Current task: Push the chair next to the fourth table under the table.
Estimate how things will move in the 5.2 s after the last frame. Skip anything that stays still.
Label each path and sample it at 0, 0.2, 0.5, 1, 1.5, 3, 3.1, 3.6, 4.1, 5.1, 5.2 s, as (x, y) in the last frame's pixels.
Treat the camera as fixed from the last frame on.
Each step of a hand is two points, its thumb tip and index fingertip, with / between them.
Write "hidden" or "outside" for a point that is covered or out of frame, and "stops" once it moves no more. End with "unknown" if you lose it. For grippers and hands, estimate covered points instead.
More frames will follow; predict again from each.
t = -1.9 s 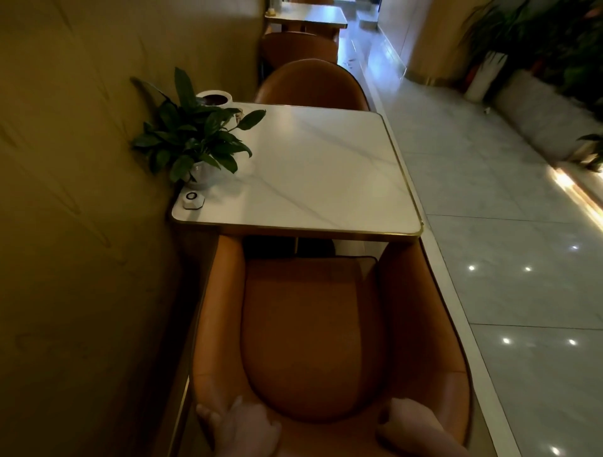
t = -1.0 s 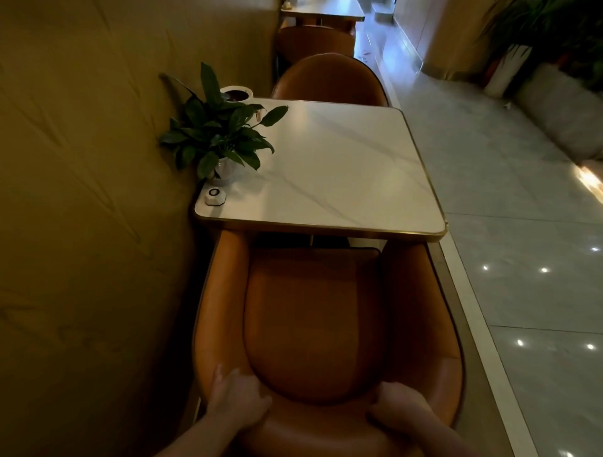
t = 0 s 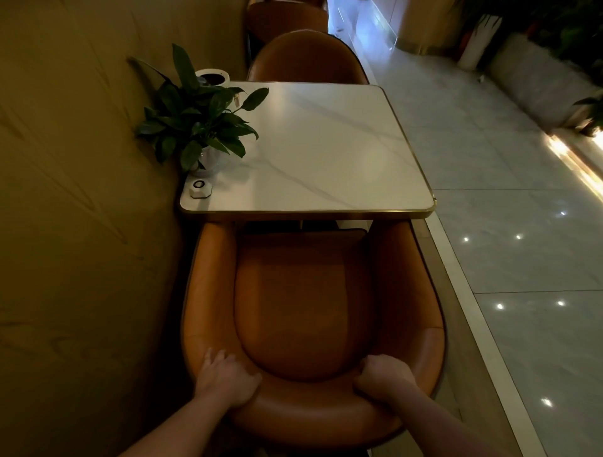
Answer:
orange leather tub chair: (309, 325) (308, 325) (310, 322) (312, 314) (313, 313) (315, 318) (316, 318) (316, 298) stops
left hand: (259, 368)/(243, 367) (258, 370)/(241, 369) (253, 358)/(242, 362) (235, 326)/(216, 295) (222, 329)/(214, 295) (241, 324)/(221, 299) (245, 324)/(225, 300) (284, 329)/(258, 304) (292, 329)/(269, 301) (443, 214)/(418, 193) (448, 200)/(424, 180)
right hand: (360, 377)/(364, 383) (363, 364)/(362, 368) (393, 339)/(392, 325) (399, 287)/(415, 257) (401, 284)/(419, 256) (395, 288)/(410, 263) (395, 290)/(409, 265) (390, 300)/(396, 272) (401, 305)/(407, 276) (504, 199)/(493, 182) (508, 189)/(497, 172)

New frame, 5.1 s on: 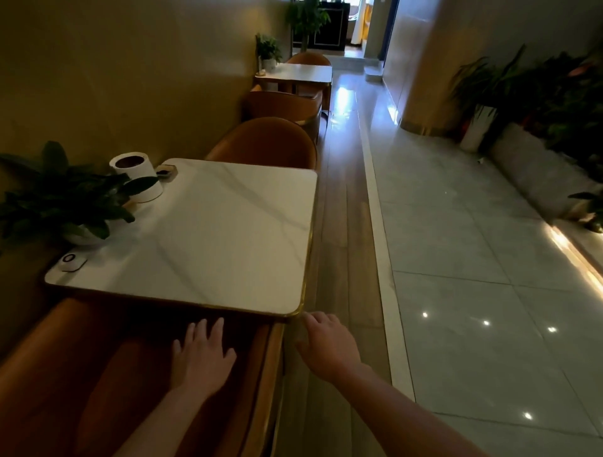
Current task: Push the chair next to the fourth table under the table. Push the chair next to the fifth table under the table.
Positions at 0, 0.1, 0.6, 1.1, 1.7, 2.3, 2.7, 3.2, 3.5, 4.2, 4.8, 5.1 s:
left hand: (235, 338)/(220, 308) (251, 321)/(235, 293) (300, 241)/(287, 224) (327, 196)/(313, 185) (329, 162)/(316, 157) (318, 138)/(305, 136) (316, 133)/(305, 135) (291, 130)/(283, 137) (279, 131)/(275, 139) (277, 132)/(279, 139) (277, 123)/(280, 131) (270, 122)/(272, 127)
right hand: (297, 333)/(300, 307) (312, 319)/(313, 294) (352, 233)/(351, 217) (366, 186)/(363, 176) (355, 146)/(350, 142) (330, 121)/(325, 121) (317, 112)/(312, 114) (284, 114)/(280, 117) (267, 119)/(260, 123) (258, 124)/(256, 132) (258, 122)/(254, 123) (252, 121)/(247, 119)

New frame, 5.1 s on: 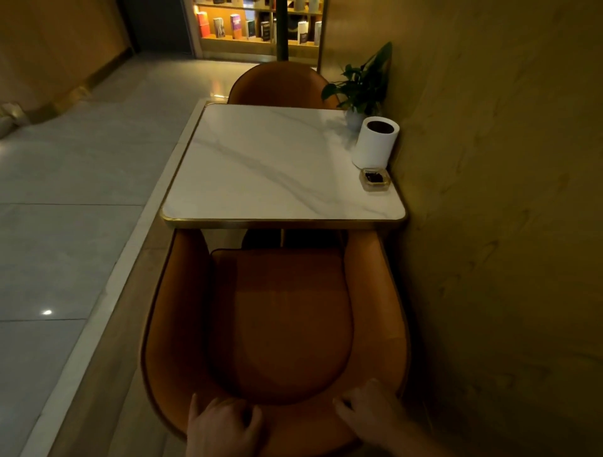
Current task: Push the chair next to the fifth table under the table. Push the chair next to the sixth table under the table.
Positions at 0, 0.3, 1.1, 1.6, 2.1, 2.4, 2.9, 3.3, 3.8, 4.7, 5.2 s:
orange leather tub chair: (279, 335) (290, 340) (293, 339) (294, 336) (294, 338) (300, 342) (304, 347) (304, 348) (303, 347) (271, 334) (271, 334)
left hand: (265, 395)/(260, 409) (287, 401)/(278, 418) (288, 402)/(278, 420) (291, 392)/(281, 416) (293, 398)/(278, 425) (296, 402)/(282, 429) (304, 411)/(289, 442) (302, 409)/(286, 434) (294, 417)/(286, 412) (117, 411)/(111, 374) outside
right hand: (332, 395)/(358, 417) (357, 396)/(380, 418) (355, 394)/(354, 393) (358, 383)/(359, 401) (363, 393)/(366, 417) (368, 401)/(366, 412) (375, 402)/(385, 432) (375, 404)/(380, 427) (359, 398)/(362, 388) (226, 367)/(235, 336) outside/(26, 341)

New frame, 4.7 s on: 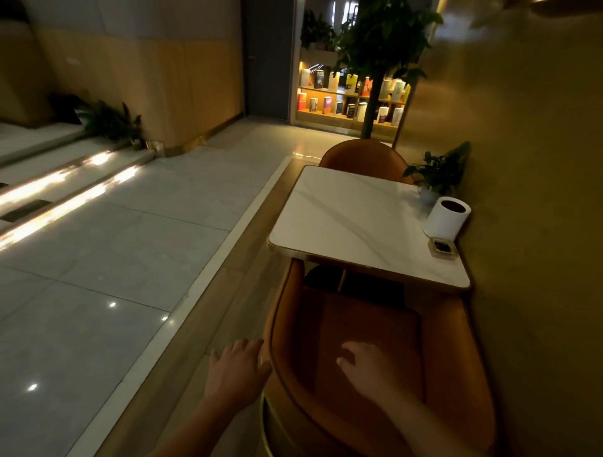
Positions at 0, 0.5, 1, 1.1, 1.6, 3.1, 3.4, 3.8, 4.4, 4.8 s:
left hand: (269, 354)/(261, 333) (154, 341)/(145, 316) (29, 380)/(5, 367) (3, 396)/outside outside unknown
right hand: (335, 351)/(339, 334) (217, 311)/(225, 296) (91, 325)/(95, 313) (66, 333)/(70, 322) outside unknown

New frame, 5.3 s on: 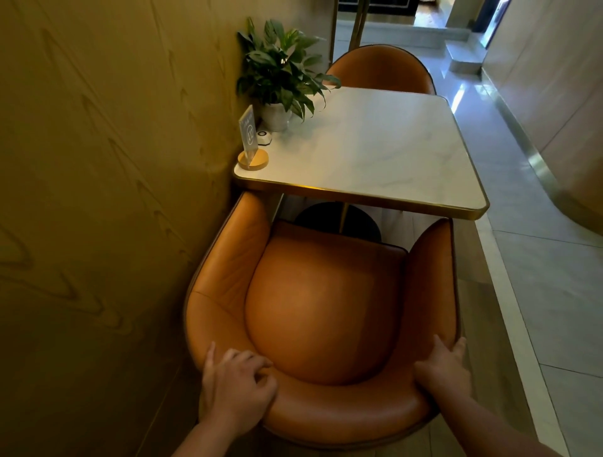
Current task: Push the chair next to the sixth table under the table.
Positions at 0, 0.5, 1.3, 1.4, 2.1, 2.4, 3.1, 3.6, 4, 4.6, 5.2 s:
orange leather tub chair: (322, 316) (323, 313) (330, 307) (328, 308) (326, 303) (326, 302) (302, 277) stops
left hand: (276, 368)/(273, 360) (290, 368)/(282, 372) (309, 364)/(299, 356) (310, 364)/(300, 355) (309, 361)/(300, 346) (304, 360)/(295, 339) (392, 311)/(373, 269) (483, 250)/(457, 214) (498, 180)/(473, 158) (529, 133)/(505, 121) (532, 103)/(510, 95)
right hand: (421, 366)/(434, 336) (428, 356)/(438, 329) (423, 343)/(439, 326) (407, 343)/(419, 334) (396, 348)/(403, 338) (390, 356)/(397, 351) (495, 324)/(493, 312) (598, 245)/(583, 233) (580, 171)/(568, 164) (570, 123)/(561, 120) (570, 90)/(561, 89)

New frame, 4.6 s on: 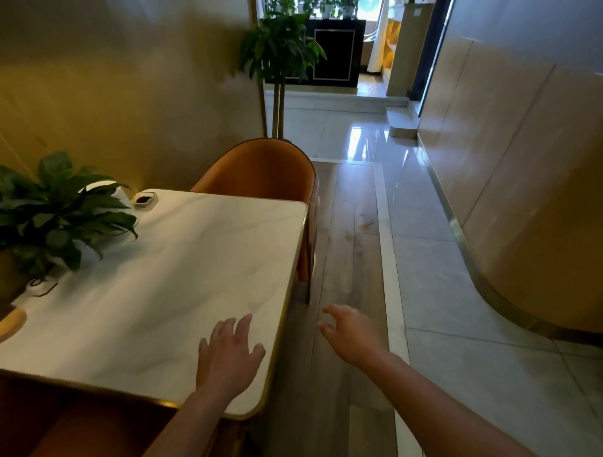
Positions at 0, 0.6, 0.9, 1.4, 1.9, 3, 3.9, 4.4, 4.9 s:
left hand: (261, 336)/(247, 308) (329, 253)/(312, 239) (324, 217)/(309, 206) (323, 186)/(309, 180) (319, 167)/(304, 166) (289, 140)/(280, 145) (276, 153)/(278, 159) (275, 148)/(277, 155) (274, 142)/(278, 150)
right hand: (316, 319)/(320, 303) (374, 236)/(371, 230) (361, 200)/(359, 196) (349, 164)/(345, 163) (336, 145)/(332, 148) (283, 124)/(279, 127) (259, 144)/(258, 148) stops

